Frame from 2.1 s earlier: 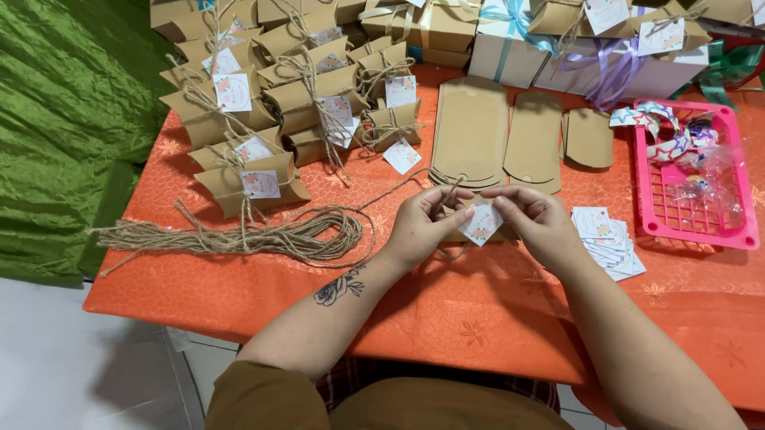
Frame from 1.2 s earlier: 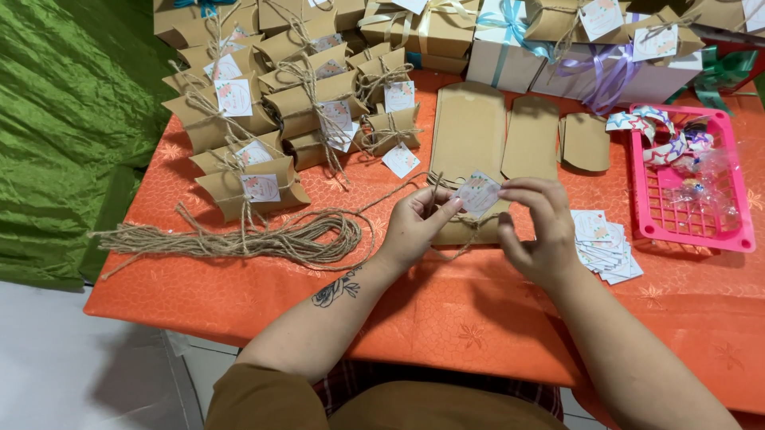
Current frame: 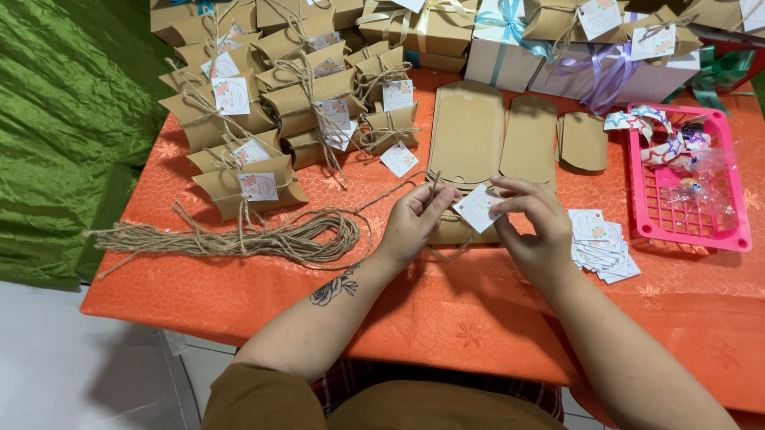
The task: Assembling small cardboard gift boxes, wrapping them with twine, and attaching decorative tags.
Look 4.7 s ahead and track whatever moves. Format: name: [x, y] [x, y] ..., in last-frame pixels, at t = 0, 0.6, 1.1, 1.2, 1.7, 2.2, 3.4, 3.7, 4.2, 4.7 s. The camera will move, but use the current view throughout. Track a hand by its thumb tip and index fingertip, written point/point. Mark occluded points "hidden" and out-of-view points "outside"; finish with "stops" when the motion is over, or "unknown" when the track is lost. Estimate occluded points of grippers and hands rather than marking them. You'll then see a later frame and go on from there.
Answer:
white floral gift tag: [478, 208] [470, 208] [568, 253] stops
white floral gift tag: hidden hidden hidden hidden hidden [601, 219] [482, 214] [478, 217] [478, 220] [486, 223]
piece of jute twine: [435, 197] [431, 201] [457, 218] [458, 218] [457, 219] [459, 218] [461, 218] [461, 218] [465, 214] [469, 214]
left hand: [449, 196]/[456, 198] [455, 201]/[452, 193] [457, 202]/[457, 201] [458, 201]/[457, 194] [447, 197]/[459, 203] [450, 198]/[462, 186] [456, 205]/[465, 206] [462, 205]/[464, 192] [466, 206]/[473, 202] [467, 213]/[468, 205]
right hand: [499, 205]/[493, 211] [493, 207]/[495, 187] [603, 220]/[603, 200] [591, 229]/[592, 203] [589, 221]/[593, 204] [596, 202]/[588, 189] [496, 206]/[490, 194] [491, 211]/[482, 202] [493, 210]/[481, 204] [482, 215]/[479, 205]

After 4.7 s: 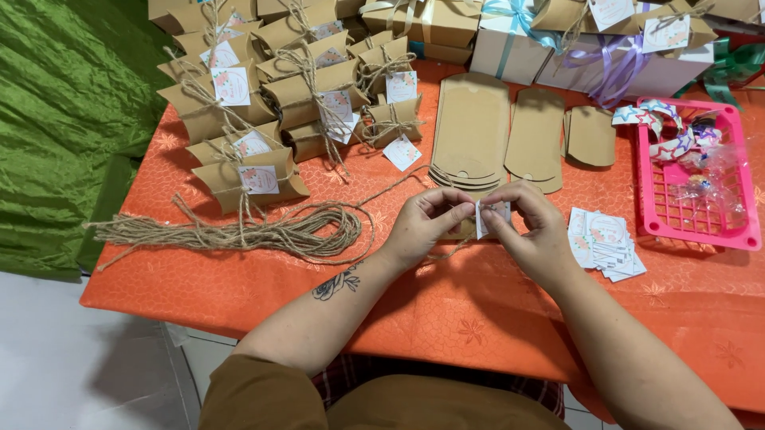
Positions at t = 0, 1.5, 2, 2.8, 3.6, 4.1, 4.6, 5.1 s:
white floral gift tag: [491, 219] [481, 230] [499, 229] [485, 221] [494, 225] [495, 227] [491, 219] [487, 224]
piece of jute twine: [475, 209] [490, 211] [478, 216] [470, 206] [476, 206] [476, 212] [469, 212] [469, 202]
left hand: [472, 208]/[473, 200] [467, 210]/[460, 213] [463, 203]/[458, 204] [448, 199]/[444, 195] [449, 198]/[453, 190] [451, 213]/[455, 201] [454, 217]/[458, 203] [454, 219]/[464, 198]
right hand: [488, 210]/[485, 200] [583, 166]/[589, 170] [545, 197]/[545, 197] [503, 229]/[507, 228] [519, 215]/[516, 204] [513, 212]/[514, 230] [501, 188]/[494, 194] [482, 200]/[476, 198]

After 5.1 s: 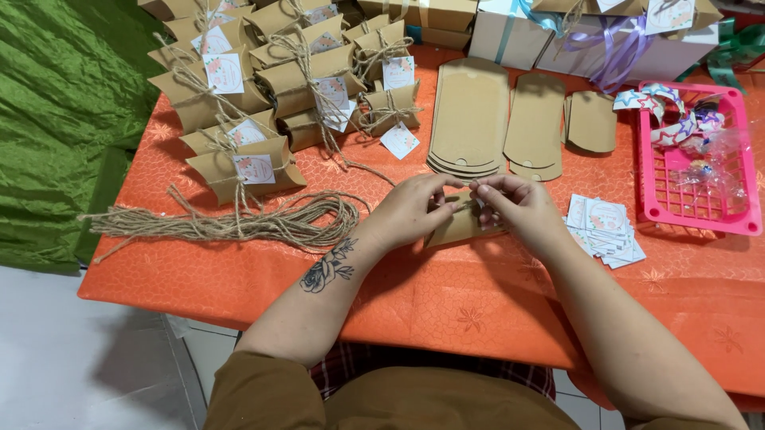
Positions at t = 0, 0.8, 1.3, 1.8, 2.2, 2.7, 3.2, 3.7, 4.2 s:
piece of jute twine: [469, 191] [465, 187] [467, 186] [466, 187] [465, 191] [463, 194] [467, 198] [469, 202] [467, 208]
left hand: [453, 208]/[463, 187] [467, 195]/[466, 188] [463, 200]/[465, 192] [463, 196]/[467, 188] [463, 197]/[465, 190] [457, 196]/[464, 189] [464, 201]/[467, 189] [458, 204]/[460, 195] [454, 206]/[456, 201]
right hand: [482, 189]/[476, 187] [473, 190]/[466, 199] [476, 193]/[473, 187] [477, 201]/[472, 187] [476, 199]/[472, 195] [472, 199]/[471, 192] [472, 201]/[478, 200] [485, 207]/[485, 211] [481, 221]/[491, 220]

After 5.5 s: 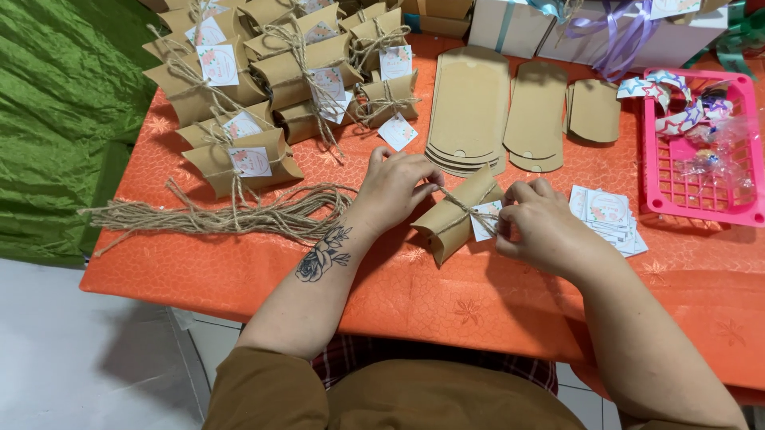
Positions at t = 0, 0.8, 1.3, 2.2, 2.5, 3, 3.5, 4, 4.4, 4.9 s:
white floral gift tag: [486, 221] [484, 217] [477, 198] outside [301, 2] [295, 3] outside stops
kraft pillow box: [459, 215] [462, 210] [460, 185] outside outside outside outside stops
piece of jute twine: [467, 210] [465, 204] [459, 180] outside outside outside outside stops
left hand: [435, 185]/[437, 184] [441, 228]/[438, 198] [431, 197]/[433, 171] outside outside outside outside [456, 171]/[472, 129] [471, 189]/[482, 160] [466, 183]/[475, 160]
right hand: [496, 242]/[514, 243] [505, 198]/[500, 181] [507, 177]/[505, 156] [475, 205]/[471, 193] [470, 208]/[467, 197] [469, 209]/[466, 198] [469, 209]/[466, 199] [468, 209]/[467, 199] [573, 155]/[596, 110] [616, 109]/[617, 104]

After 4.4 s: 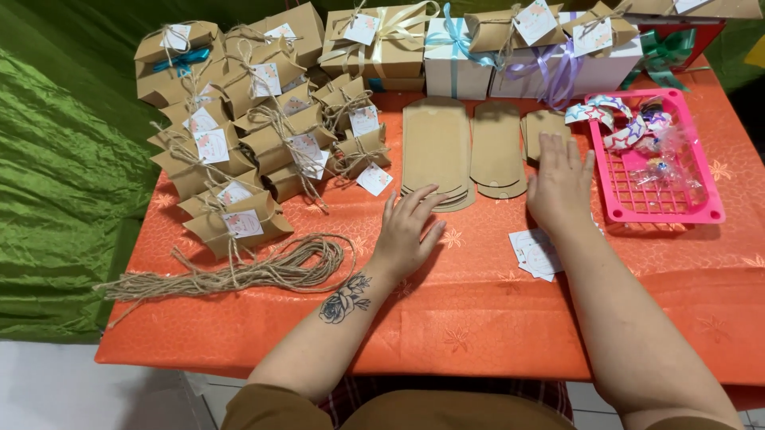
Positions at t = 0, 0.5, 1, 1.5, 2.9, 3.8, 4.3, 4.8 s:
small kraft pillow box: [547, 131] [541, 130] [437, 218] [413, 197] [412, 201] [427, 204] [431, 220] [425, 210]
left hand: [441, 223]/[446, 196] [433, 219]/[438, 197] [459, 248]/[429, 180] [404, 198]/[429, 183] [411, 205]/[427, 182] [418, 199]/[421, 188] [453, 255]/[424, 179] [449, 239]/[429, 177]
right hand: [535, 180]/[545, 138] [557, 136]/[557, 132] [448, 205]/[445, 203] [444, 217]/[439, 211] [429, 226]/[439, 214] [426, 237]/[424, 208] [456, 205]/[432, 216] [432, 238]/[437, 195]

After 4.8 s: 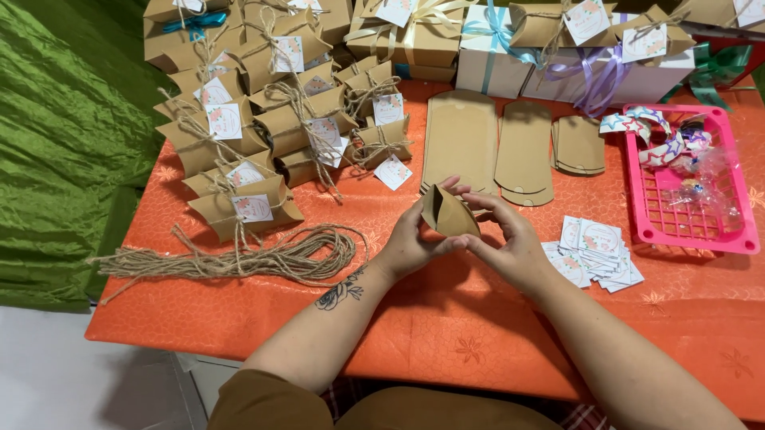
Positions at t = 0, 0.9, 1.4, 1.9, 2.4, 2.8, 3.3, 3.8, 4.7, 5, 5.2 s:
small kraft pillow box: [451, 213] [465, 215] [451, 207] [454, 219] [453, 219] [454, 221] [453, 222] [455, 225] [435, 232] stops
left hand: [474, 245]/[458, 178] [459, 243]/[446, 172] [450, 213]/[449, 183] [457, 223]/[459, 190] [459, 226]/[458, 192] [457, 227]/[455, 192] [459, 229]/[457, 194] [460, 233]/[460, 196] [425, 200]/[467, 217] [427, 207]/[468, 220] [428, 208]/[466, 219]
right hand: [455, 242]/[465, 197] [453, 246]/[469, 208] [451, 244]/[484, 181] [440, 258]/[462, 194] [442, 254]/[458, 194] [443, 254]/[458, 195] [443, 256]/[453, 197] [443, 259]/[451, 200] [474, 222]/[472, 211] [472, 223]/[470, 218] [471, 225]/[469, 218]

